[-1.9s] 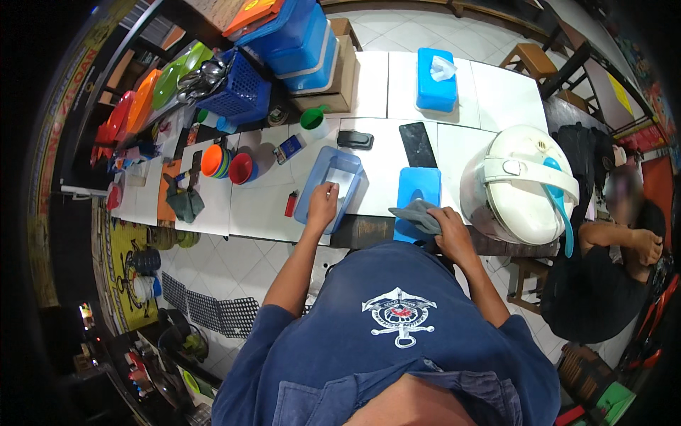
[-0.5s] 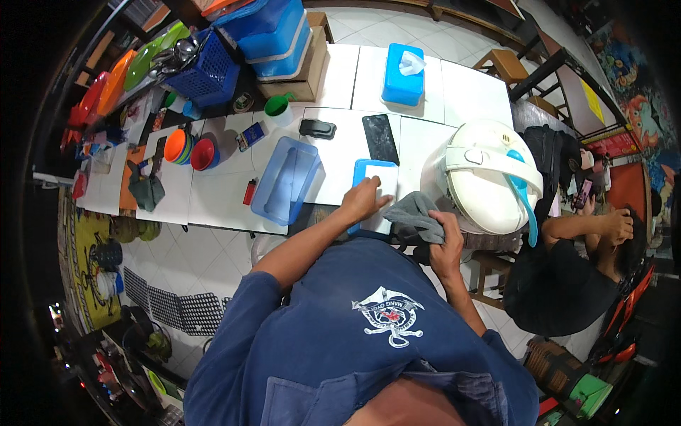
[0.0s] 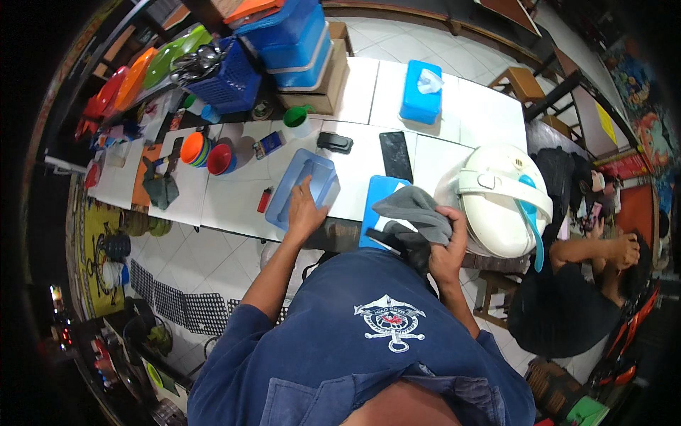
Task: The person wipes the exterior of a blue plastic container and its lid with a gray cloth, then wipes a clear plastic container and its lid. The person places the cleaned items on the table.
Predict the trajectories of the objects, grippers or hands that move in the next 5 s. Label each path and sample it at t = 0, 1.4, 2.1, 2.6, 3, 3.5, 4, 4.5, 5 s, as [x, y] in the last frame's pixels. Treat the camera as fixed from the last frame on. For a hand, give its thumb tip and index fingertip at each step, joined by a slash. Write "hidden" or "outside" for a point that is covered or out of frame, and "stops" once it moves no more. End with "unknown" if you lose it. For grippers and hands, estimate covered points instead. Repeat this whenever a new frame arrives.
translucent blue plastic container: [301, 190] [295, 237] [350, 235] [322, 267] [290, 279] [274, 266] [284, 262] [281, 268] [286, 256]
gray cloth: [415, 213] [306, 224] [403, 171] [385, 207] [306, 220] [302, 185] [269, 252] [256, 250] [270, 217]
left hand: [321, 204]/[312, 184] [362, 250]/[362, 222] [362, 289]/[368, 279] [383, 311]/[358, 300] [333, 296]/[329, 284] [291, 274]/[291, 261] [329, 279]/[327, 257] [307, 273]/[313, 262] [311, 277]/[315, 260]
right hand: [431, 229]/[439, 210] [349, 225]/[305, 209] [385, 149]/[375, 126] [378, 184]/[365, 183] [313, 207]/[319, 206] [320, 150]/[306, 156] [273, 224]/[273, 235] [269, 256]/[266, 232] [287, 222]/[276, 212]

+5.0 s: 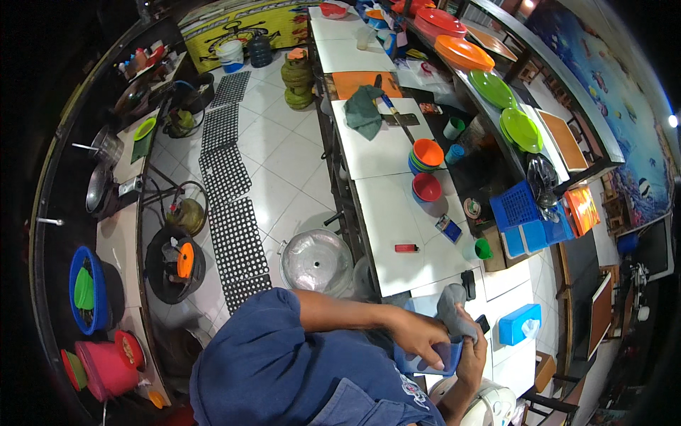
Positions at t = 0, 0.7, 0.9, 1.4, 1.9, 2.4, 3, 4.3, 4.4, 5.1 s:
translucent blue plastic container: [429, 335] [431, 341] [438, 343] [447, 338] [447, 337] [456, 328] [452, 333] [449, 330] [448, 333] [442, 324]
gray cloth: [455, 312] [451, 301] [471, 309] [499, 319] [509, 310] [542, 324] [495, 288] [496, 316] [495, 317] [472, 321]
left hand: [440, 371]/[436, 358] [431, 378]/[424, 361] [423, 373]/[424, 365] [409, 359]/[426, 362] [459, 376]/[463, 362] [449, 359]/[453, 356] [448, 359]/[450, 356] [446, 317]/[456, 314] [445, 320]/[454, 316] [450, 309]/[460, 301]
right hand: [463, 333]/[458, 315] [465, 310]/[459, 306] [484, 313]/[478, 306] [511, 323]/[522, 317] [530, 323]/[533, 311] [563, 326]/[564, 316] [506, 308]/[494, 299] [499, 330]/[511, 317] [492, 337]/[502, 324] [452, 344]/[494, 322]

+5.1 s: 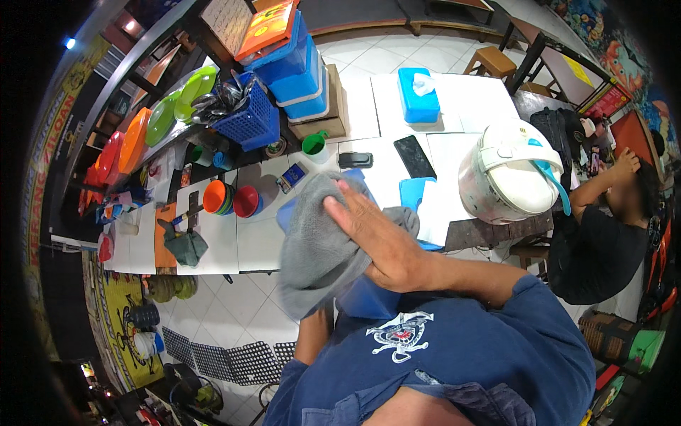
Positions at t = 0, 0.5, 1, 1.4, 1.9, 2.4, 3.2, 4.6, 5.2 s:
translucent blue plastic container: [346, 250] [345, 259] [325, 231] [319, 194] [313, 198] [323, 193] [348, 207] [346, 167] [365, 196]
gray cloth: [325, 240] [312, 215] [302, 213] [316, 227] [316, 175] [320, 209] [353, 190] [365, 193] [359, 186]
left hand: [321, 248]/[328, 217] [323, 254]/[315, 217] [301, 233]/[305, 201] [310, 232]/[319, 196] [309, 207]/[317, 193] [317, 205]/[323, 191] [352, 211]/[353, 197] [379, 217]/[381, 202] [394, 227]/[387, 208]
right hand: [359, 256]/[327, 212] [346, 218]/[317, 163] [326, 242]/[297, 193] [353, 234]/[322, 212] [351, 203]/[339, 181] [365, 214]/[339, 197] [383, 192]/[365, 168] [391, 189]/[365, 164] [385, 179]/[365, 159]

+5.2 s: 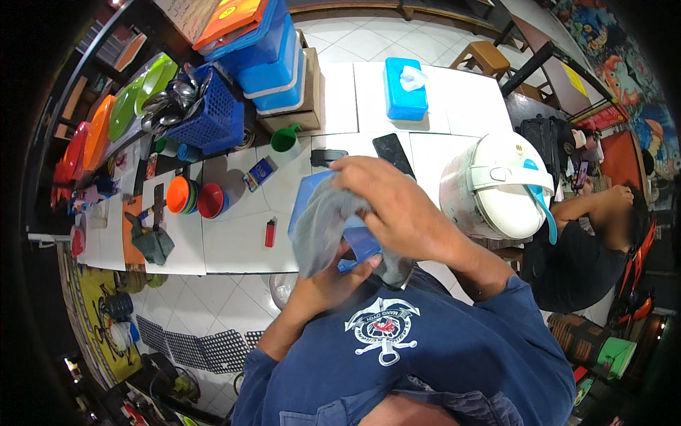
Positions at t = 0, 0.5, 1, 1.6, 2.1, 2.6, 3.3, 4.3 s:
translucent blue plastic container: [338, 222] [359, 239] [358, 268] [353, 232] [348, 241] [324, 226] [313, 222] [319, 197]
gray cloth: [332, 222] [315, 191] [311, 212] [351, 160] [325, 138] [355, 138] [346, 217] [465, 148]
left hand: [370, 258]/[363, 236] [383, 284]/[379, 267] [366, 282]/[364, 256] [344, 288]/[347, 261] [312, 209]/[325, 187] [296, 216]/[314, 204] [277, 209]/[297, 209] [295, 225]/[307, 198]
right hand: [363, 212]/[340, 190] [352, 193]/[350, 171] [343, 218]/[344, 197] [347, 150]/[346, 143] [345, 155]/[352, 132] [348, 170]/[353, 154] [351, 242]/[348, 226] [462, 140]/[456, 123]

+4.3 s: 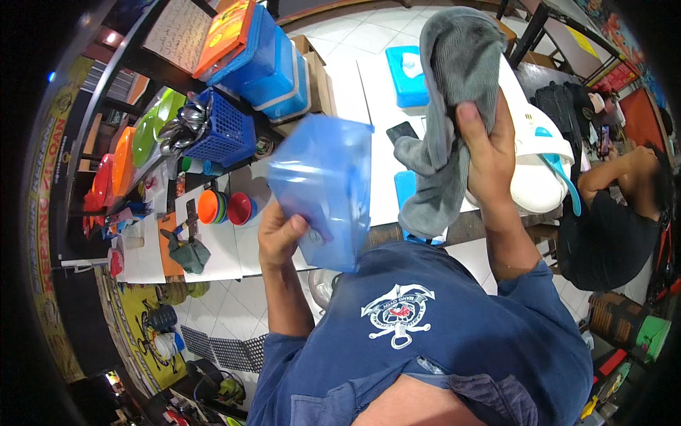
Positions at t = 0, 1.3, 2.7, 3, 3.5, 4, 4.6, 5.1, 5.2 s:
translucent blue plastic container: [322, 192] [393, 265] [385, 249] [313, 218] [315, 214] [363, 196] [383, 209] [388, 239] [389, 245]
gray cloth: [449, 122] [368, 264] [348, 152] [352, 230] [387, 167] [399, 92] [415, 147] [407, 207] [400, 209]
left hand: [301, 220]/[313, 194] [387, 311]/[390, 278] [410, 295]/[405, 284] [277, 261]/[272, 233] [238, 288]/[264, 278] [349, 271]/[347, 217] [378, 292]/[372, 240] [349, 244]/[336, 226] [354, 259]/[341, 233]
right hand: [442, 115]/[436, 99] [403, 283]/[384, 261] [361, 164]/[339, 165] [355, 259]/[331, 228] [382, 141]/[372, 137] [411, 112]/[389, 111] [430, 168]/[421, 148] [403, 294]/[376, 276] [386, 281]/[357, 252]

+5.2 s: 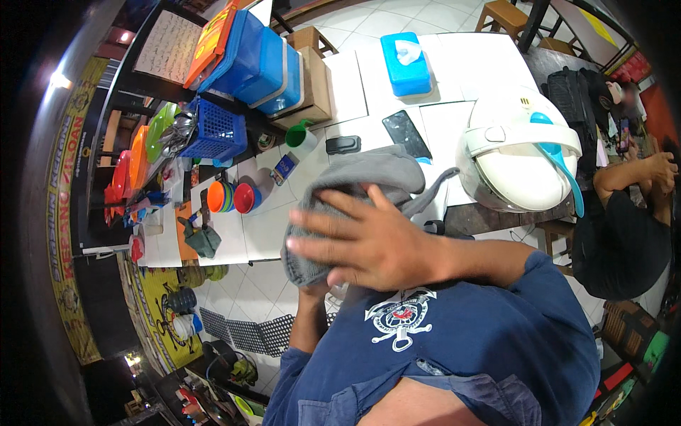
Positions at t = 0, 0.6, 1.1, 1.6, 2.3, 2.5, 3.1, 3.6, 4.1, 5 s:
translucent blue plastic container: [352, 237] [357, 271] [358, 261] [321, 240] [349, 215] [349, 211] [324, 182] [348, 197] [331, 204] [332, 206]
gray cloth: [351, 202] [362, 215] [377, 237] [351, 211] [369, 191] [391, 205] [382, 213] [407, 195] [391, 209] [366, 228]
left hand: [312, 249]/[308, 224] [338, 247]/[329, 256] [324, 228]/[319, 244] [253, 218]/[274, 227] [299, 182]/[304, 173] [296, 183]/[302, 178] [303, 213]/[333, 186] [312, 222]/[328, 188] [291, 214]/[311, 189] [304, 223]/[335, 187]
right hand: [334, 273]/[304, 243] [326, 245]/[344, 240] [347, 222]/[360, 229] [325, 190]/[326, 202] [336, 144]/[333, 169] [367, 171]/[365, 189] [333, 218]/[348, 218] [326, 200]/[319, 179] [328, 228]/[319, 212] [366, 249]/[365, 243]

